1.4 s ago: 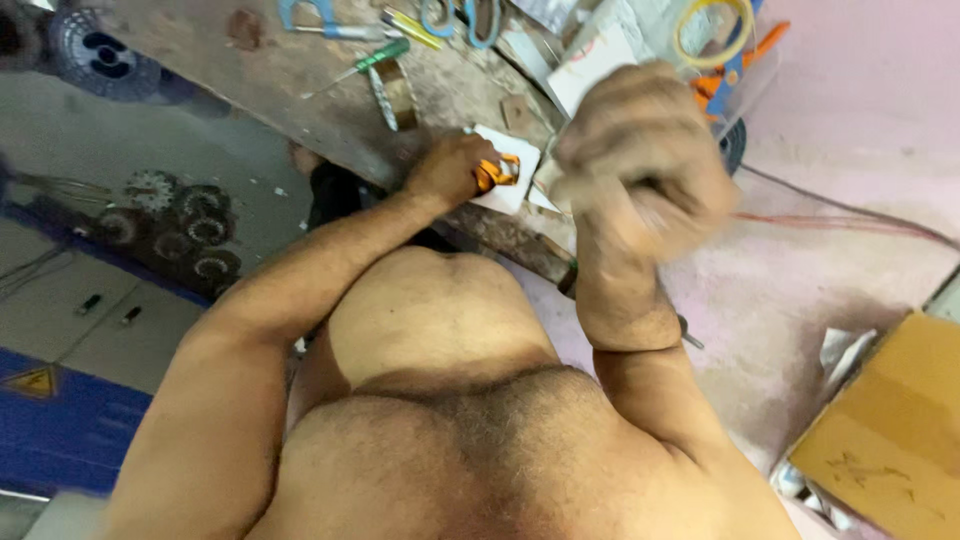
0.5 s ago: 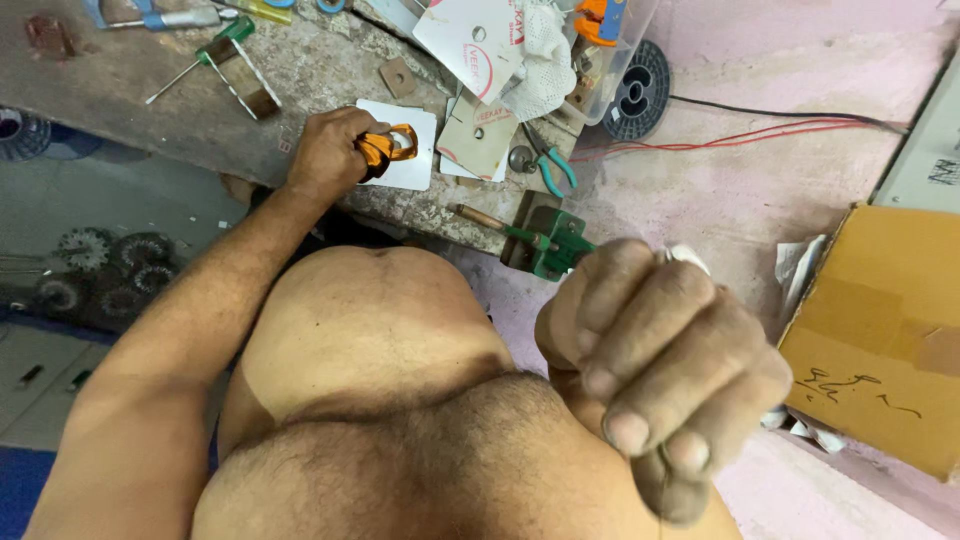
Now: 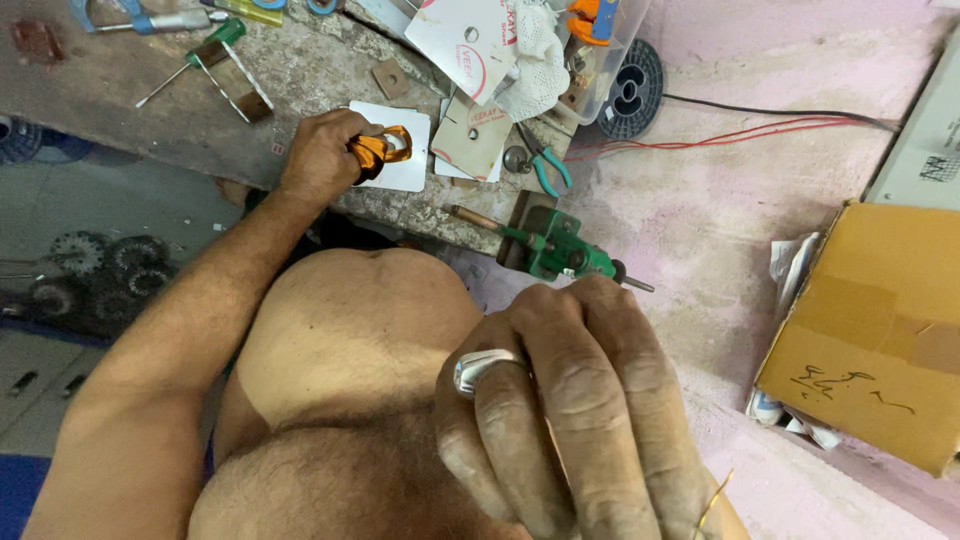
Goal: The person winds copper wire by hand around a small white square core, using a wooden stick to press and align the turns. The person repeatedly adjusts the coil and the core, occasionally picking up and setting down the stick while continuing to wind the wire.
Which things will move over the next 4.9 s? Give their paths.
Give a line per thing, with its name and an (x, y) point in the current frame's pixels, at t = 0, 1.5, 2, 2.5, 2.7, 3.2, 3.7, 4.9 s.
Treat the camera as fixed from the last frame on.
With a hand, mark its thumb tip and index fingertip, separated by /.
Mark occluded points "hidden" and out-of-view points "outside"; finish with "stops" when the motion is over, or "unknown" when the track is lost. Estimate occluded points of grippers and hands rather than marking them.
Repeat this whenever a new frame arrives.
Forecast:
right hand: (645, 458)/(642, 419) (386, 90)/(390, 81) (389, 130)/(391, 124) (391, 138)/(392, 130) (390, 137)/(390, 129) (391, 136)/(393, 132) (394, 145)/(398, 135) (385, 144)/(383, 99)

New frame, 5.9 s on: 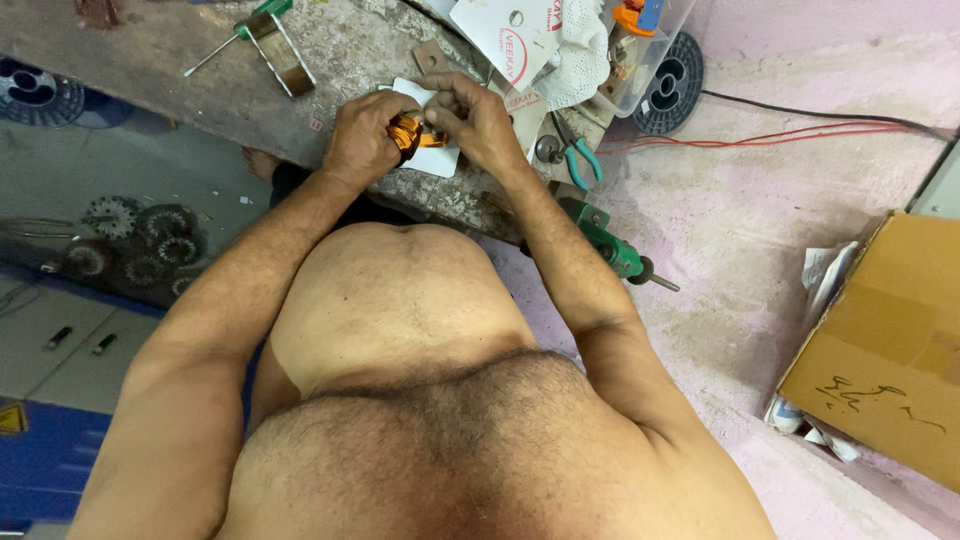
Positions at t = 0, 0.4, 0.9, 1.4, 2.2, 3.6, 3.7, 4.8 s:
right hand: (426, 115)/(422, 82) (426, 120)/(428, 100) (430, 118)/(445, 106) (432, 121)/(450, 100) (431, 120)/(447, 111) (435, 121)/(455, 101) (436, 122)/(456, 101) (463, 131)/(478, 88)

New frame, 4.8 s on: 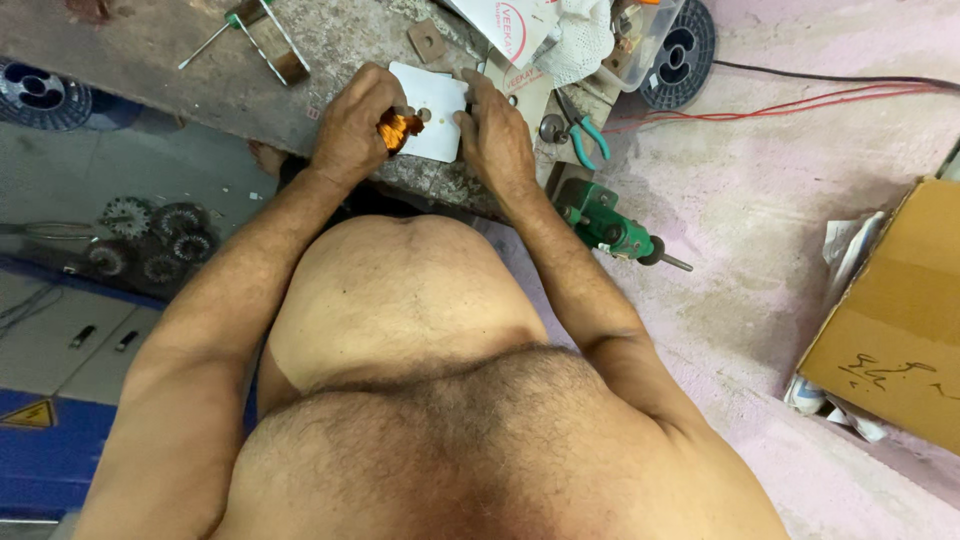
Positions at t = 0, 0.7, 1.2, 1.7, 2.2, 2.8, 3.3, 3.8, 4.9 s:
bundle of copper wire coils: (396, 131) (388, 133) (387, 132) (394, 128) (394, 130) (399, 129) (394, 129) (391, 127) (397, 277)
white square plate with center hole: (426, 114) (422, 119) (443, 125) (517, 28) (497, 128) (634, 254) stops
left hand: (395, 111)/(398, 107) (405, 116)/(405, 115) (409, 122)/(403, 114) (401, 118)/(405, 113) (402, 119)/(405, 113) (406, 119)/(410, 115) (404, 121)/(405, 114) (398, 117)/(403, 113) (446, 286)/(415, 243)
right hand: (456, 115)/(469, 69) (467, 89)/(466, 52) (494, 87)/(489, 56) (574, 51)/(579, 22) (550, 107)/(535, 97) (425, 117)/(441, 102) (418, 119)/(438, 101) (416, 114)/(433, 100) (454, 206)/(490, 224)

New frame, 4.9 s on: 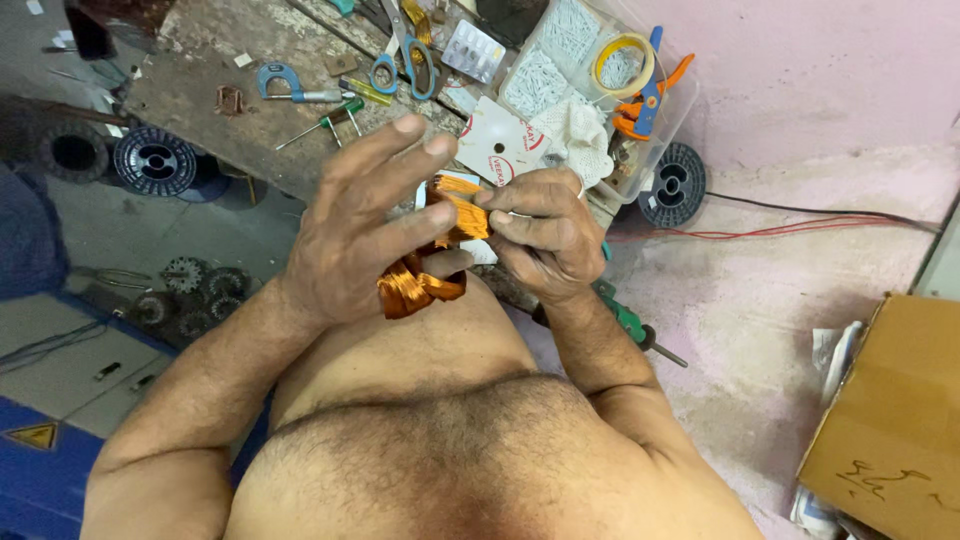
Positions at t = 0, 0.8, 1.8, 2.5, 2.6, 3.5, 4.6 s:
bundle of copper wire coils: (430, 255) (435, 283) (423, 278) (415, 270) (419, 269) (415, 265) (411, 255)
small brown core block: hidden hidden (498, 227) (481, 218) (487, 217) (481, 215) (481, 200)
left hand: (467, 269)/(452, 210) (459, 269)/(455, 240) (435, 265)/(450, 243) (425, 259)/(443, 236) (427, 259)/(442, 237) (420, 255)/(437, 236) (426, 242)/(443, 217)
right hand: (478, 215)/(506, 220) (487, 264)/(507, 229) (471, 238)/(535, 170) (461, 230)/(518, 162) (465, 232)/(533, 162) (454, 226)/(517, 163) (462, 212)/(547, 144)

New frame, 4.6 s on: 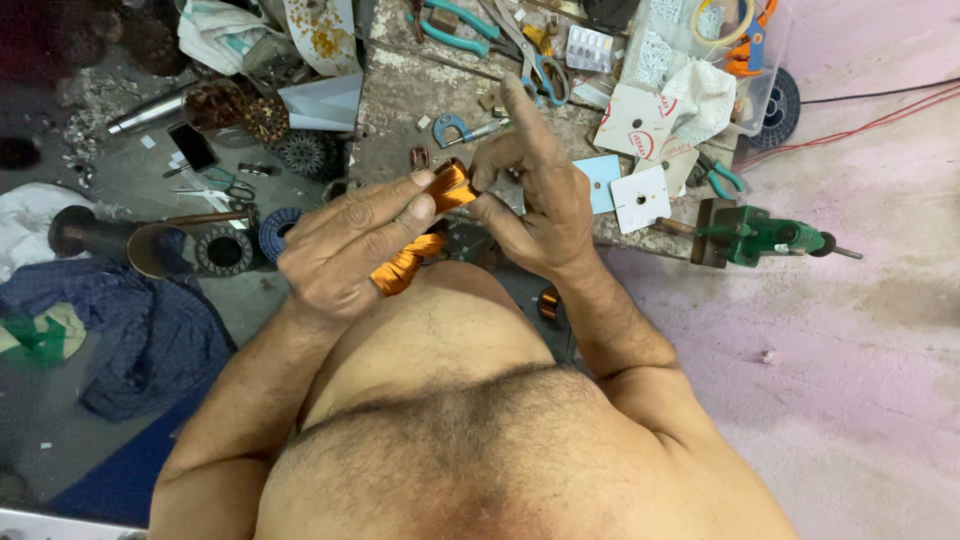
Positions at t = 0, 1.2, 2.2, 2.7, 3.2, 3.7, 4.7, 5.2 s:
bundle of copper wire coils: (417, 243) (432, 193) (454, 195) (426, 184) (429, 192) (434, 196) (425, 187) (432, 192)
small brown core block: (454, 166) hidden hidden (476, 143) (482, 161) (488, 165) (479, 152) (487, 161)
left hand: (429, 226)/(431, 197) (451, 182)/(442, 154) (465, 174)/(463, 154) (441, 182)/(425, 146) (409, 154)/(418, 145) (422, 163)/(431, 143) (409, 155)/(417, 141) (411, 152)/(419, 145)
right hand: (465, 191)/(507, 89) (463, 167)/(514, 53) (488, 158)/(526, 53) (496, 167)/(541, 48) (501, 149)/(512, 65) (499, 150)/(499, 71) (501, 160)/(520, 73) (497, 149)/(518, 68)

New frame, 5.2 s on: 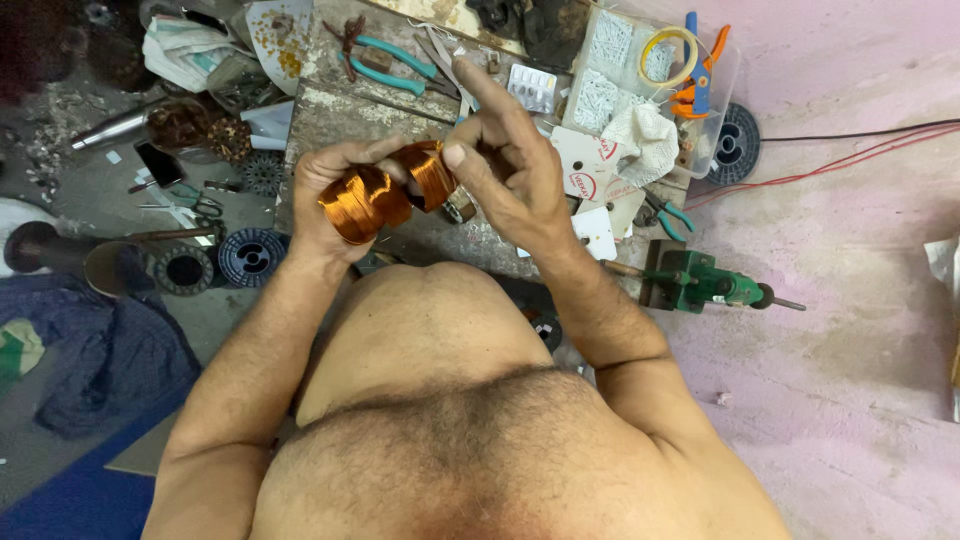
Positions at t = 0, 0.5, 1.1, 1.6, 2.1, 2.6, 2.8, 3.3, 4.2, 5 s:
bundle of copper wire coils: (384, 195) (388, 195) (387, 192) (387, 192) (386, 192) (385, 193) (385, 194) (396, 192) (383, 209) (273, 274)
small brown core block: (441, 166) (443, 165) (448, 162) (446, 157) (445, 156) (450, 168) (450, 165) (455, 166) (520, 182) (405, 138)
left hand: (367, 154)/(374, 148) (371, 157)/(378, 151) (371, 151)/(386, 148) (368, 150)/(376, 146) (367, 150)/(377, 146) (378, 156)/(380, 150) (378, 156)/(385, 149) (383, 156)/(399, 145) (375, 182)/(381, 169) (308, 269)/(295, 231)
right hand: (448, 154)/(470, 74) (448, 161)/(463, 65) (455, 171)/(450, 73) (454, 183)/(442, 83) (452, 169)/(458, 93) (445, 194)/(440, 127) (441, 195)/(443, 116) (456, 192)/(450, 109) (515, 192)/(517, 151) (322, 248)/(307, 231)

